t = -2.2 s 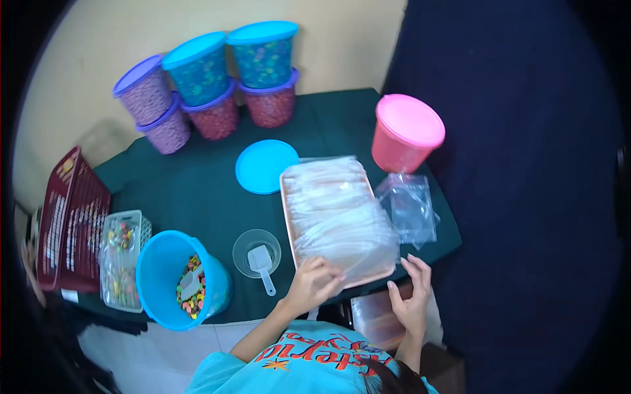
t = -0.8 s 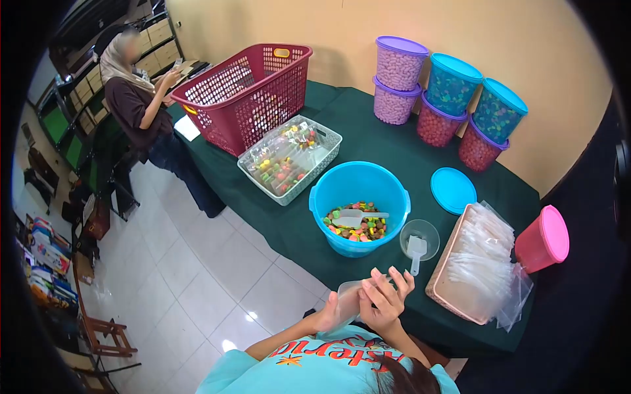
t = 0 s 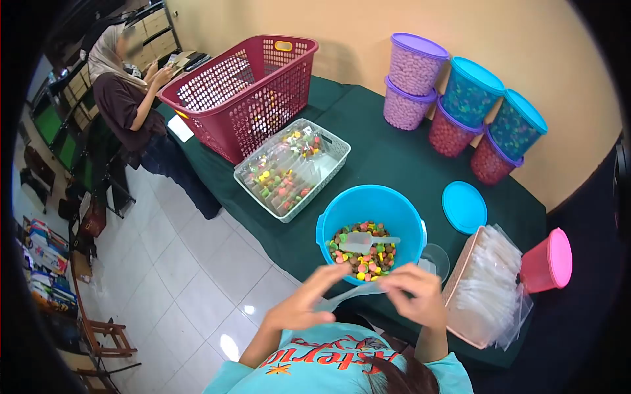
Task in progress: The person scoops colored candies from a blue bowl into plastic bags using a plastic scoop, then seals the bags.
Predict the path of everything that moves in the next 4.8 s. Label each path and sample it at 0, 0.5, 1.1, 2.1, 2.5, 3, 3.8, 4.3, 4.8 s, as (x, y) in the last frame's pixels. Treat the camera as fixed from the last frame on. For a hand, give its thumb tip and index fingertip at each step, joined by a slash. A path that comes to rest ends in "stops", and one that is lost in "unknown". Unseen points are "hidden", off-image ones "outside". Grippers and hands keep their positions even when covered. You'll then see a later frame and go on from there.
clear plastic zip bag: (353, 293) (351, 211) (350, 216) (343, 196) (354, 211) (374, 230) (352, 216) (380, 208) (376, 219)
left hand: (335, 320)/(348, 270) (362, 266)/(362, 231) (326, 234)/(341, 225) (319, 209)/(327, 203) (325, 172)/(331, 156) (331, 209)/(332, 201) (357, 237)/(368, 221) (349, 203)/(357, 164) (342, 208)/(352, 190)
right hand: (387, 290)/(383, 283) (371, 258)/(372, 250) (327, 238)/(334, 235) (328, 217)/(332, 207) (373, 241)/(379, 235) (420, 252)/(421, 247) (397, 234)/(396, 228) (416, 241)/(420, 237) (416, 245)/(419, 239)

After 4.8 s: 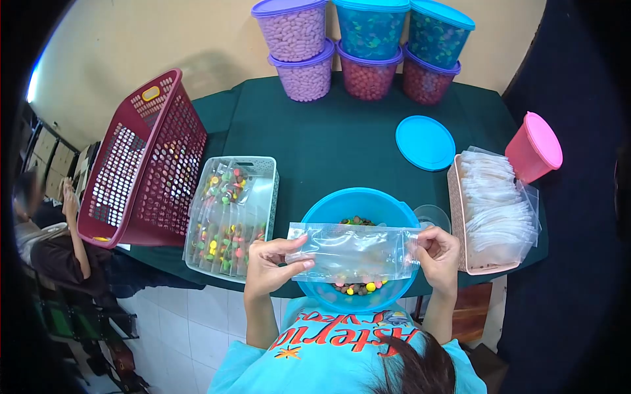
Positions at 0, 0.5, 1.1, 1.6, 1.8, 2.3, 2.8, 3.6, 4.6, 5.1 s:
clear plastic zip bag: (353, 253) (341, 260) (316, 295) (295, 277) (294, 273) (270, 281) (299, 314) (303, 318) (349, 260) (255, 324)
translucent plastic candy scoop: hidden hidden hidden (346, 252) (347, 250) (340, 231) (349, 239) (367, 256) (373, 235) (379, 193)
left hand: (309, 264)/(306, 239) (329, 295)/(258, 251) (333, 318)/(305, 274) (299, 302)/(287, 246) (286, 301)/(298, 245) (254, 310)/(276, 250) (301, 346)/(298, 288) (325, 342)/(291, 294) (364, 281)/(344, 227) (268, 368)/(200, 290)
right hand: (412, 248)/(413, 241) (400, 245)/(399, 240) (361, 268)/(352, 264) (366, 255)/(362, 243) (365, 259)/(359, 243) (357, 237)/(343, 220) (356, 240)/(352, 237) (368, 248)/(359, 250) (386, 228)/(396, 215) (399, 204)/(387, 176)

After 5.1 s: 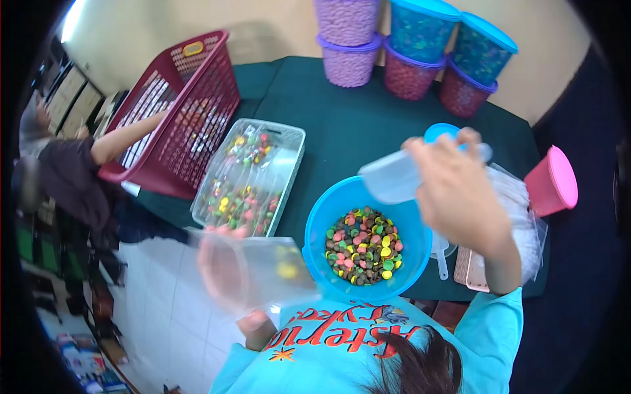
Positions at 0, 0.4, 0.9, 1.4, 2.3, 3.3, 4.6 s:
clear plastic zip bag: (256, 272) (258, 316) (271, 294) (277, 267) (324, 208) (364, 240) (285, 224)
translucent plastic candy scoop: (404, 174) (356, 220) (365, 232) (369, 262) (379, 272) (377, 219) (389, 232)
left hand: (258, 321)/(206, 228) (290, 343)/(224, 283) (301, 329)/(241, 264) (274, 308)/(241, 217) (321, 221)/(297, 175) (378, 257)/(355, 211) (233, 202)/(299, 178)
right hand: (424, 183)/(418, 153) (355, 224)/(349, 212) (372, 244)/(364, 233) (380, 254)/(376, 253) (385, 257)/(387, 262) (394, 208)/(399, 199) (391, 227)/(389, 223)

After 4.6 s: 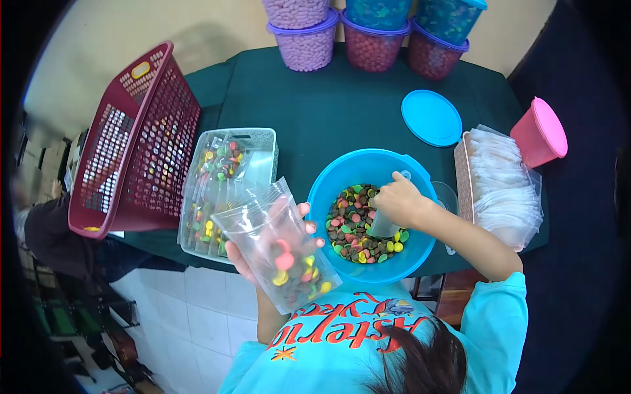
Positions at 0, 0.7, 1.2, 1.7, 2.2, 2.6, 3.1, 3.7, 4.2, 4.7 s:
clear plastic zip bag: (279, 251) (303, 299) (316, 264) (338, 248) (325, 245) (348, 256) (375, 270) (384, 270) (392, 281) (415, 292)
translucent plastic candy scoop: (386, 219) (386, 234) (385, 234) (371, 215) (399, 211) (365, 214) stops
left hand: (217, 240)/(281, 196) (303, 358)/(280, 266) (344, 287)/(294, 235) (362, 274)/(337, 214) (350, 272)/(307, 214) (368, 273)/(318, 217) (348, 247)/(348, 237) (375, 236)/(375, 230) (390, 254)/(390, 248) (421, 283)/(420, 267)
right hand: (389, 216)/(386, 211) (394, 220)/(383, 224) (391, 221)/(379, 219) (394, 213)/(404, 198) (414, 194)/(416, 189) (386, 231)/(378, 227) (391, 231)/(396, 235) (401, 237)/(398, 235) (399, 252)/(399, 246) (415, 271)/(410, 261)

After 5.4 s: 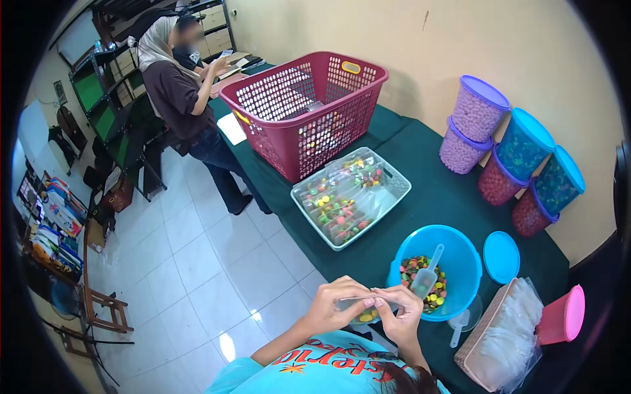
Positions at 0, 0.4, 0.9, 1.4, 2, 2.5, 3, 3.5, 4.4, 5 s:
clear plastic zip bag: (367, 308) (262, 288) (261, 246) (303, 180) (311, 145) (349, 144) (359, 148) (365, 159) (367, 171) (366, 127)
left hand: (369, 304)/(374, 297) (269, 293)/(271, 285) (259, 260)/(260, 254) (292, 208)/(293, 201) (305, 174)/(308, 168) (305, 173)/(320, 157) (310, 169)/(320, 161) (309, 171)/(318, 165) (308, 172)/(317, 166) (304, 177)/(315, 174)
right hand: (376, 299)/(376, 294) (290, 294)/(291, 290) (297, 266)/(298, 259) (333, 209)/(334, 200) (323, 185)/(324, 176) (361, 183)/(362, 169) (374, 166)/(372, 164) (369, 167)/(379, 166) (373, 175)/(377, 179) (373, 143)/(377, 149)

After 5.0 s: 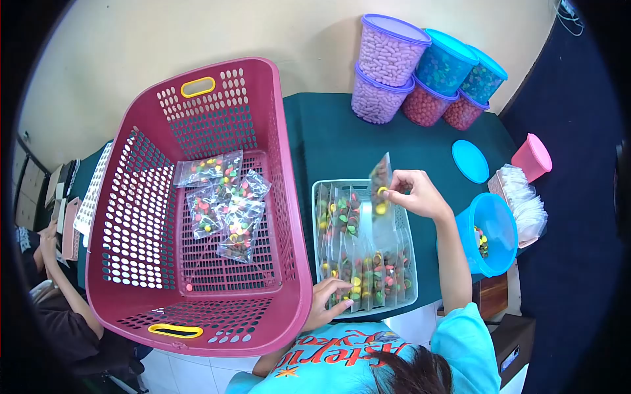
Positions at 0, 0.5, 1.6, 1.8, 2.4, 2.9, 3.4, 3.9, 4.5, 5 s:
clear plastic zip bag: (381, 187) (365, 208) (359, 217) (357, 217) (351, 216) (351, 216) (358, 213) stops
left hand: (350, 304)/(350, 287) (347, 303)/(345, 282) (326, 256)/(313, 237) (326, 250)/(315, 232) (326, 252)/(317, 234) (331, 257)/(321, 238) (335, 283)/(314, 254) (346, 296)/(327, 271) (456, 352)/(461, 345) (494, 347)/(496, 343)
right hand: (386, 193)/(395, 196) (358, 222)/(365, 213) (344, 207)/(353, 196) (338, 203)/(365, 186) (331, 213)/(360, 184) (341, 208)/(356, 190) (352, 212)/(367, 197) (402, 288)/(404, 266) (463, 350)/(466, 337) (494, 346)/(501, 335)

